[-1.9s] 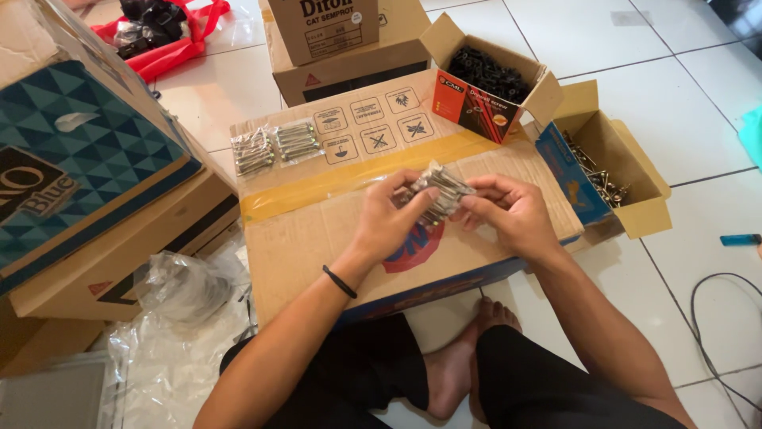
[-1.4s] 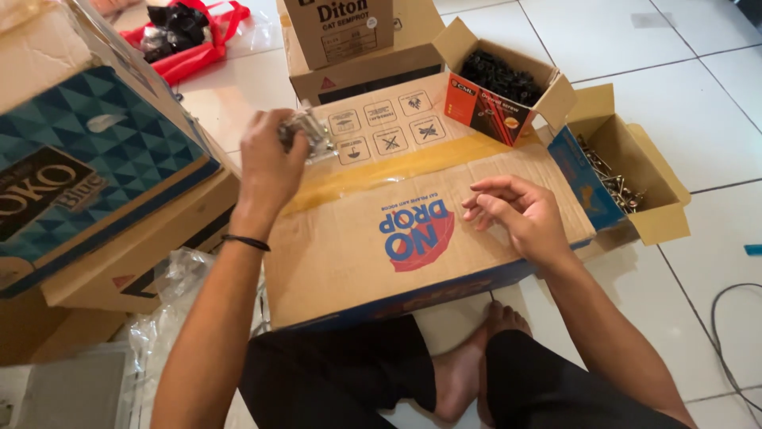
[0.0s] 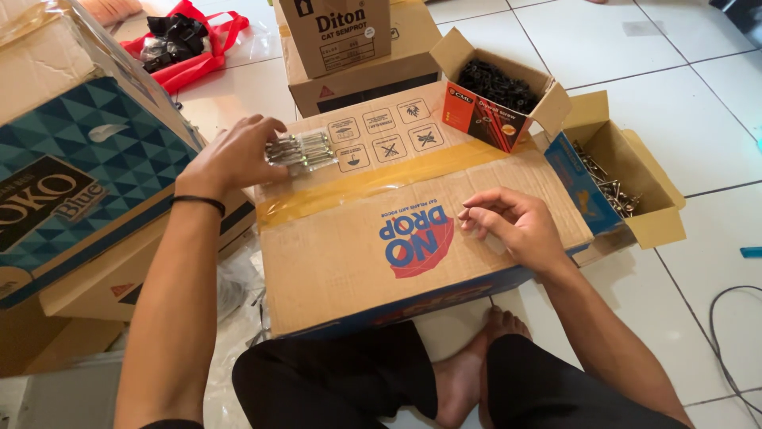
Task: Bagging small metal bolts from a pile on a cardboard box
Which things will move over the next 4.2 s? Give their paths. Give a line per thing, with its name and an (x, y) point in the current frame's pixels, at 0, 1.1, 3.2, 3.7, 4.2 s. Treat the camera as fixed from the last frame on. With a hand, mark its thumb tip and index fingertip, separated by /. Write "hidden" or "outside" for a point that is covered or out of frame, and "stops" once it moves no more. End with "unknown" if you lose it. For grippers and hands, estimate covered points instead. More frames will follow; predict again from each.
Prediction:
clear packet filled with silver bolts: (281, 151) (304, 141) (282, 157) stops
left hand: (300, 176)/(284, 135) (329, 145)/(305, 137) unknown
right hand: (472, 211)/(464, 204) (471, 210)/(464, 203) (470, 206)/(461, 199) (471, 207)/(462, 200) (494, 208)/(486, 204)

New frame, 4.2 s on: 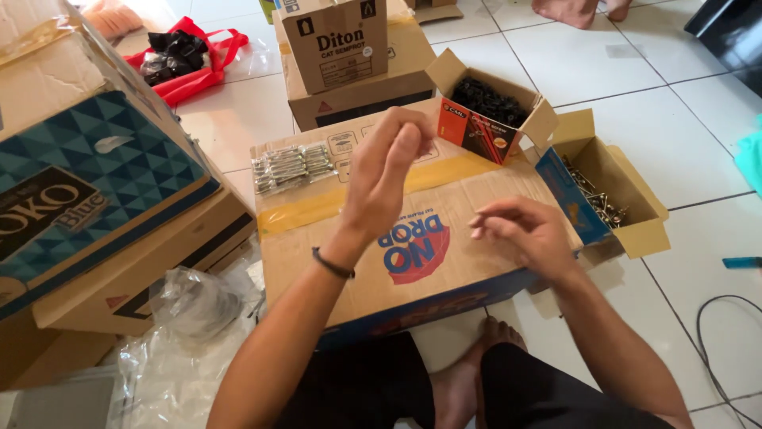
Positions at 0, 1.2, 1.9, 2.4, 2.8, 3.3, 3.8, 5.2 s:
small clear plastic bag: hidden hidden hidden hidden hidden (208, 388) (167, 395) (380, 251)
left hand: (409, 135)/(432, 146) (399, 150)/(398, 152) (373, 144)/(372, 143) (155, 385)/(151, 382) (180, 423)/(159, 426) (218, 383)/(199, 381) (155, 386)/(162, 389) (399, 266)/(390, 229)
right hand: (493, 218)/(486, 214) (589, 201)/(586, 190) (592, 207)/(591, 206) (581, 208)/(566, 182) (575, 212)/(565, 184) (578, 213)/(569, 194) (573, 209)/(568, 195) (573, 208)/(572, 199)

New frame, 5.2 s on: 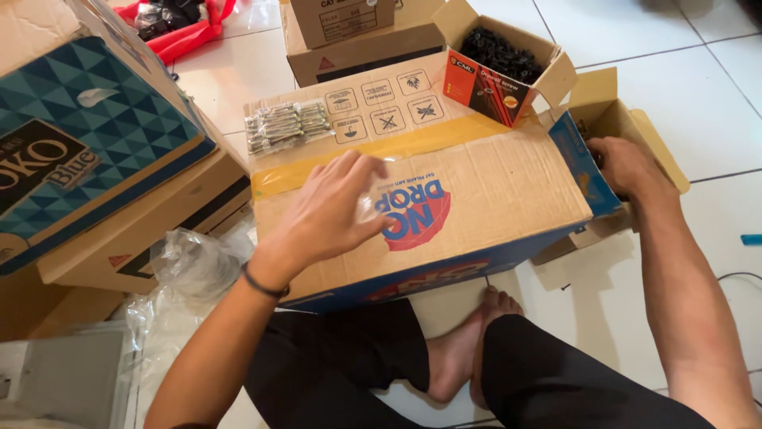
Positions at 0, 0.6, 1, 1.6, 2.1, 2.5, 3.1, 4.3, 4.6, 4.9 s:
small clear plastic bag: (371, 205) (411, 153) (399, 158) (404, 157) (404, 157) (405, 159) (410, 157) (409, 161) (415, 164) (434, 171)
silver metal bolt: hidden hidden hidden hidden hidden hidden hidden (511, 172) (490, 172) (488, 172)
left hand: (391, 221)/(382, 182) (430, 165)/(423, 109) (437, 166)/(416, 127) (438, 166)/(419, 132) (438, 165)/(410, 140) (439, 166)/(411, 140) (440, 168)/(417, 136) (442, 171)/(422, 122) (445, 174)/(430, 112) (445, 167)/(444, 118)
right hand: (583, 168)/(582, 159) (587, 165)/(585, 153) (586, 163)/(586, 149) (587, 160)/(587, 150) (593, 159)/(591, 150) (597, 154)/(593, 149) (589, 166)/(589, 154) (505, 174)/(498, 162) (491, 176)/(477, 155) (455, 176)/(425, 158)

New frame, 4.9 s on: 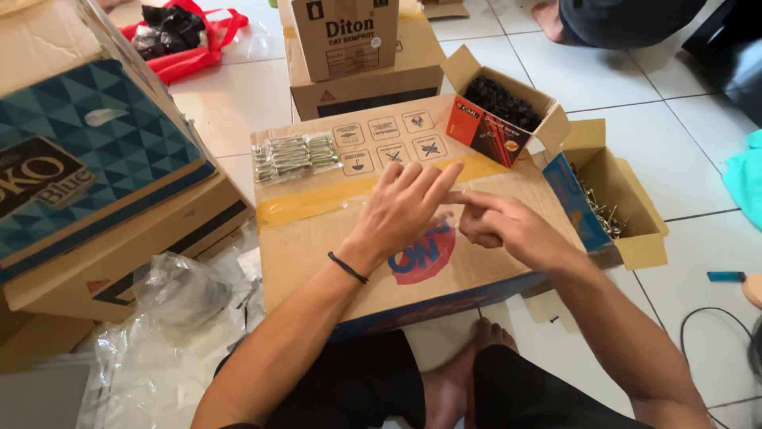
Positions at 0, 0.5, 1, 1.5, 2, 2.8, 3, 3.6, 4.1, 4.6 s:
small clear plastic bag: (446, 212) (446, 215) (426, 201) (428, 196) (433, 197) (454, 199) (446, 209) (460, 193) (456, 204) (465, 198)
silver metal bolt: (498, 215) (495, 216) (509, 192) (488, 203) (509, 188) (442, 202) (445, 201) (454, 199) (439, 202) (433, 197)
left hand: (457, 209)/(458, 163) (438, 191)/(449, 166) (425, 191)/(429, 161) (429, 194)/(429, 160) (437, 193)/(434, 163) (446, 193)/(442, 173) (443, 196)/(449, 176) (446, 199)/(445, 190) (440, 217)/(444, 196) (443, 201)/(441, 194)
right hand: (468, 218)/(437, 199) (457, 219)/(450, 217) (511, 199)/(492, 186) (480, 210)/(486, 196) (511, 186)/(533, 170) (477, 210)/(462, 188) (443, 242)/(439, 204) (494, 199)/(479, 186) (482, 212)/(464, 200) (505, 207)/(484, 192)

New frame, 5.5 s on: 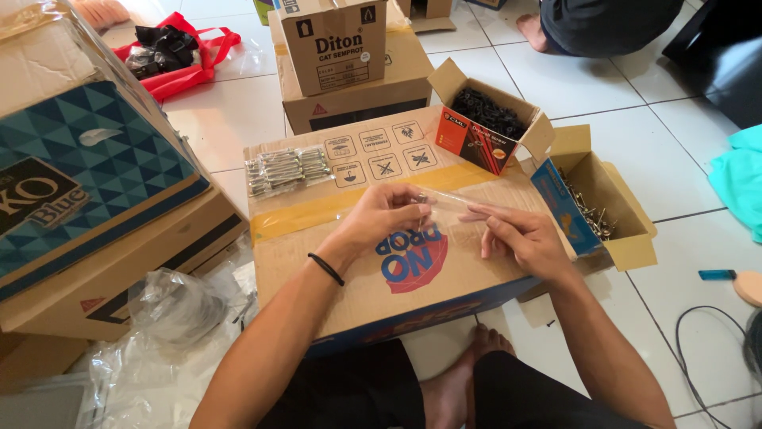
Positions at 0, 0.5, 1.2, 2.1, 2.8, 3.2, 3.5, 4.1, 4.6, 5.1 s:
silver metal bolt: hidden hidden hidden hidden hidden hidden hidden (574, 191) (488, 225) (528, 194)
right hand: (487, 220)/(466, 203) (489, 223)/(468, 204) (491, 229)/(472, 210) (552, 196)/(539, 190) (578, 217)/(573, 204) (580, 217)/(575, 213) (578, 213)/(579, 214) (585, 179)/(595, 178) (495, 226)/(495, 207) (530, 198)/(528, 173)

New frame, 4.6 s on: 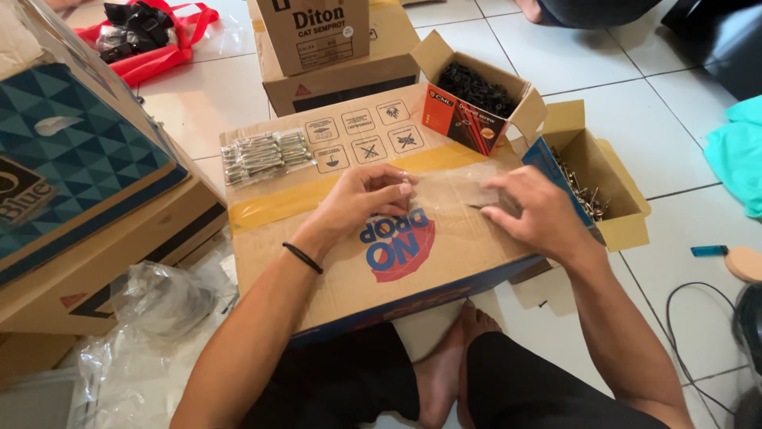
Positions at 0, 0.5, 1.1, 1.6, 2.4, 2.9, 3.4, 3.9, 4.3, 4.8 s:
small clear plastic bag: (452, 189) (456, 185) (451, 183) (438, 184) (437, 195) (441, 190) (432, 185) (441, 182) stops
silver metal bolt: (479, 207) (519, 174) (470, 185) (439, 188) (423, 200) (423, 191) (412, 185) stops
left hand: (409, 190)/(411, 180) (410, 189)/(412, 178) (411, 189)/(413, 175) (407, 184)/(409, 171) (418, 201)/(422, 190) (417, 191)/(422, 173) (425, 207)/(420, 163) (422, 198)/(418, 186) stops
right hand: (485, 208)/(485, 189) (521, 178)/(520, 152) (477, 184)/(485, 165) (492, 174)/(451, 186) (454, 202)/(458, 209) (450, 210)/(435, 190) (445, 204)/(428, 186) (471, 198)/(441, 176) (477, 195)/(449, 170) (474, 198)/(447, 174)

